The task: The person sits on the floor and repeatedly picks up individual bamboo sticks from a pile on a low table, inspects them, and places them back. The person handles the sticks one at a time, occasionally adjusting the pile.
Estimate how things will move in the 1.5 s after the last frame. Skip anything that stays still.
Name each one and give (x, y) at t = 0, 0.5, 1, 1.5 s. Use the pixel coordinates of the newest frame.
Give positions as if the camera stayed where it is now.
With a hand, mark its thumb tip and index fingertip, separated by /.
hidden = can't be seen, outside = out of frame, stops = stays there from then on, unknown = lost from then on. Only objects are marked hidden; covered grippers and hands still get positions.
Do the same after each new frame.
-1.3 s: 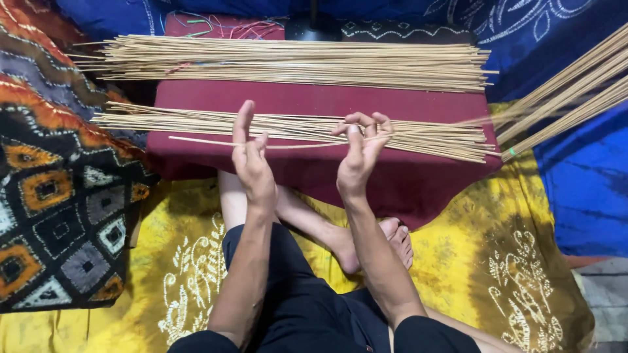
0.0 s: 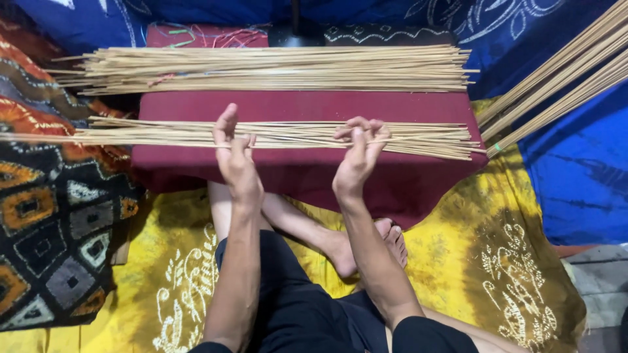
thin bamboo stick: (162, 143) (166, 136) (260, 132) (335, 139)
left hand: (249, 142)/(232, 109) (280, 136)/(279, 115) (284, 123)/(286, 103) (285, 123)/(297, 107)
right hand: (360, 131)/(370, 125) (364, 131)/(363, 124) (404, 129)/(388, 123) (362, 130)/(372, 123)

